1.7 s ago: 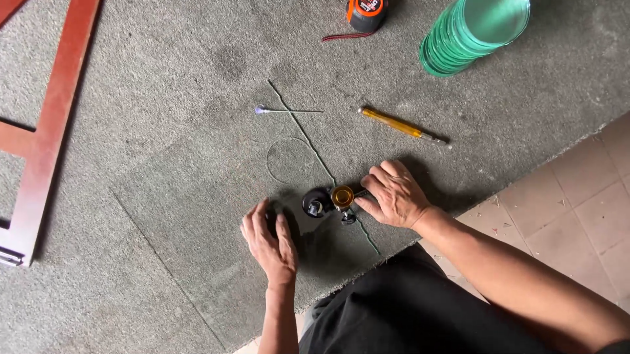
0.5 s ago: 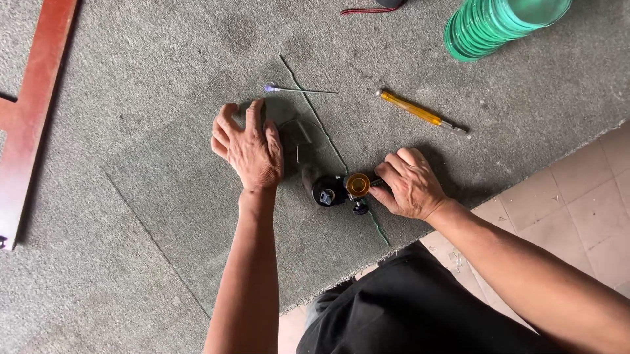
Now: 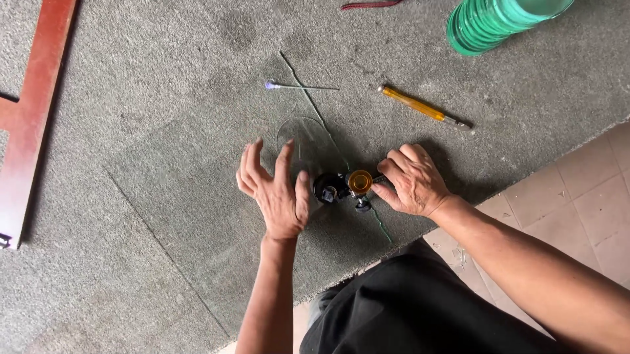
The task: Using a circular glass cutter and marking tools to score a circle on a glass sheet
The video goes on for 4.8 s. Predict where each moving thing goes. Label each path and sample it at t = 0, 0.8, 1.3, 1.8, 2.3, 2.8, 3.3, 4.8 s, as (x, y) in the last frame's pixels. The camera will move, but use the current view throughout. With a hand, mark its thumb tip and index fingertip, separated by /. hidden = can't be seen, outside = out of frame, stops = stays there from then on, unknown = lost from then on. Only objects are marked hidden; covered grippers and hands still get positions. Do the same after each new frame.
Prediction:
black circular glass cutter with amber knob: (350, 186) (352, 185) (357, 188) (358, 188) (354, 200) (348, 191) (362, 170) (356, 181)
left hand: (304, 174)/(294, 144) (354, 230)/(333, 210) (353, 208)/(316, 174) (350, 198)/(324, 175) (315, 204)/(321, 201) (319, 200)/(313, 184) (358, 193)/(346, 169) (335, 195)/(321, 172)
right hand: (373, 189)/(383, 173) (373, 187)/(384, 172) (381, 186)/(384, 173) (384, 173)/(390, 162) (388, 182)/(397, 171) (384, 175)/(391, 161) (360, 112)/(348, 89) (406, 147)/(408, 142)

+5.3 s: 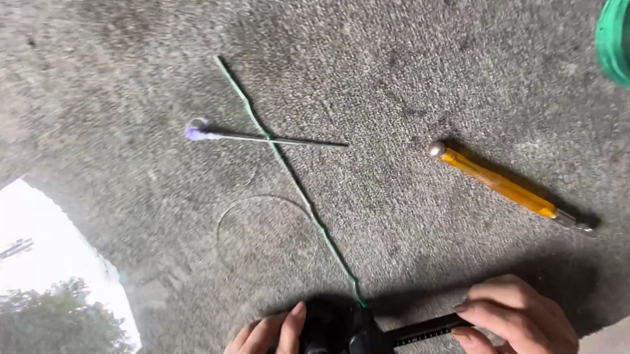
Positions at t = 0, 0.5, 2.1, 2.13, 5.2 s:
black circular glass cutter with amber knob: (362, 334) (359, 337) outside (562, 254) hidden
left hand: (298, 320)/(303, 315) (290, 328)/(302, 302) outside outside outside
right hand: (454, 315)/(461, 305) (444, 311)/(463, 294) outside (627, 233)/(616, 227) outside

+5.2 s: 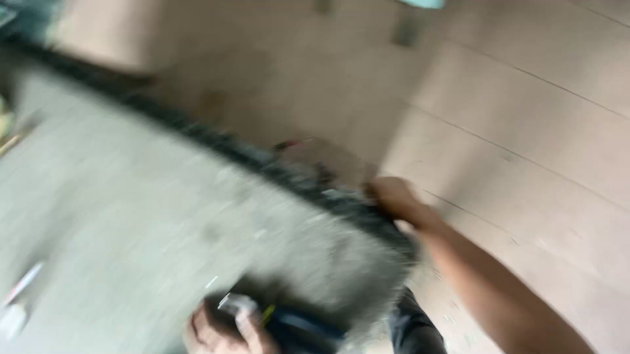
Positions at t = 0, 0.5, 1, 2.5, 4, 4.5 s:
left hand: (277, 291)/(244, 272) outside outside outside unknown

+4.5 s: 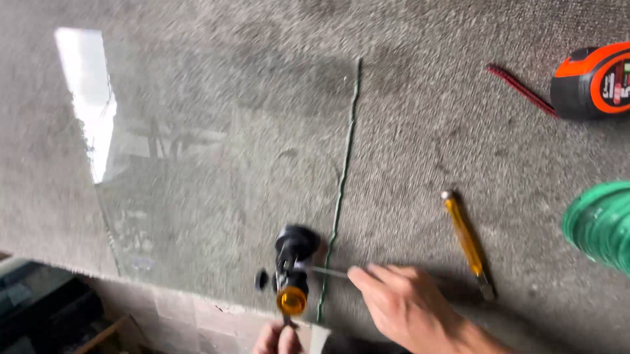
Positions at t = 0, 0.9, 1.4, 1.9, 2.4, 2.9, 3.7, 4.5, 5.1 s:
black circular glass cutter with amber knob: (291, 273) (280, 256) (291, 224) (299, 218) (307, 225) (336, 248) (238, 297) (284, 230) (299, 238)
thin oil swab with purple tip: (330, 272) (354, 217) (427, 253) (328, 223) (382, 245) (429, 264) stops
left hand: (290, 328)/(297, 330) (217, 283)/(218, 280) (255, 160)/(243, 140) (282, 144)/(281, 125) (177, 215)/(131, 182) (190, 210)/(141, 177) (166, 213)/(113, 183) (153, 211)/(101, 182) (162, 239)/(107, 203)
right hand: (366, 283)/(357, 288) (388, 239)/(389, 245) (437, 300)/(434, 295) (328, 212)/(330, 206) (298, 175)/(326, 154) (387, 262)/(391, 262) (259, 322)/(273, 326) (265, 203)/(272, 166) (315, 214)/(350, 191)

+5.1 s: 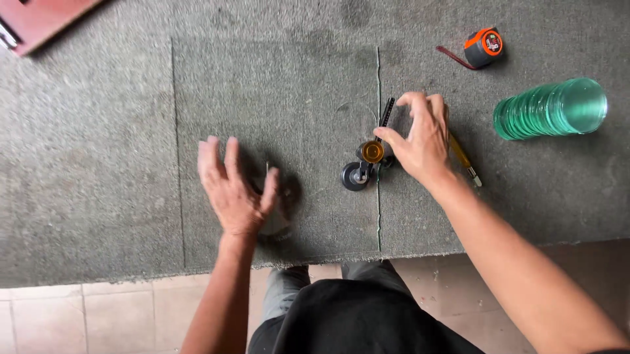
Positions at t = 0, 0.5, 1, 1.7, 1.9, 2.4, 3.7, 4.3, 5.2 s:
black circular glass cutter with amber knob: (368, 159) hidden hidden (382, 166) (356, 163) (257, 190) (365, 223) (378, 221) (377, 230)
yellow pen-style glass cutter: (463, 157) (463, 157) (463, 157) (463, 157) (459, 147) (393, 190) (484, 164) stops
left hand: (276, 171)/(238, 142) (347, 163)/(348, 158) (332, 174)/(323, 156) (377, 192)/(364, 180) (362, 184)/(352, 176) (280, 200)/(272, 199) (368, 248)/(363, 230) (373, 246)/(370, 212) (373, 245)/(361, 210)
right hand: (378, 136)/(400, 111) (346, 177)/(345, 170) (324, 166)/(320, 155) (397, 172)/(407, 176) (451, 158)/(470, 149) (406, 201)/(405, 195) (416, 198)/(404, 206) (422, 210)/(416, 217) (428, 218)/(431, 221)

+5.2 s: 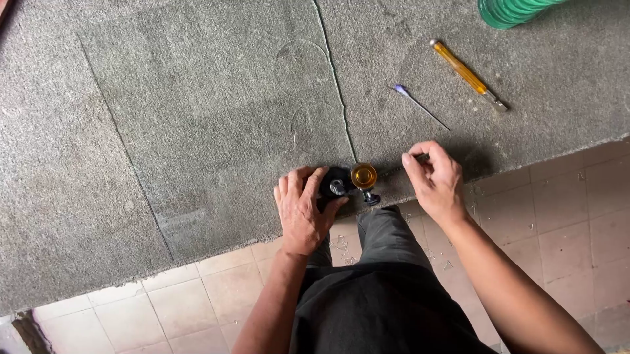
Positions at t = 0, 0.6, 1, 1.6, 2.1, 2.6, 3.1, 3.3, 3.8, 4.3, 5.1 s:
black circular glass cutter with amber knob: (355, 183) (359, 188) (360, 190) (359, 184) (359, 181) (341, 183) (339, 183) (341, 182) (357, 180) stops
thin oil swab with purple tip: (421, 107) (421, 107) (421, 107) (421, 107) (421, 107) (421, 107) (421, 107) (421, 107) (419, 108) (420, 115) (371, 155)
left hand: (348, 201)/(326, 167) (337, 192)/(326, 165) (330, 184)/(325, 165) (333, 196)/(326, 164) (341, 199)/(327, 163) (341, 202)/(328, 168) (340, 199)/(328, 167) (340, 199)/(327, 168) (250, 186)/(214, 168) (224, 156)/(177, 144) (225, 155)/(180, 143)
right hand: (405, 158)/(410, 159) (418, 157)/(413, 160) (419, 163)/(417, 164) (412, 152)/(407, 154) (412, 151)/(408, 157) (333, 198)/(338, 180) (321, 182)/(345, 183) (325, 175)/(348, 178) (407, 143)/(407, 139) (431, 120)/(436, 121) (384, 133)/(388, 145)

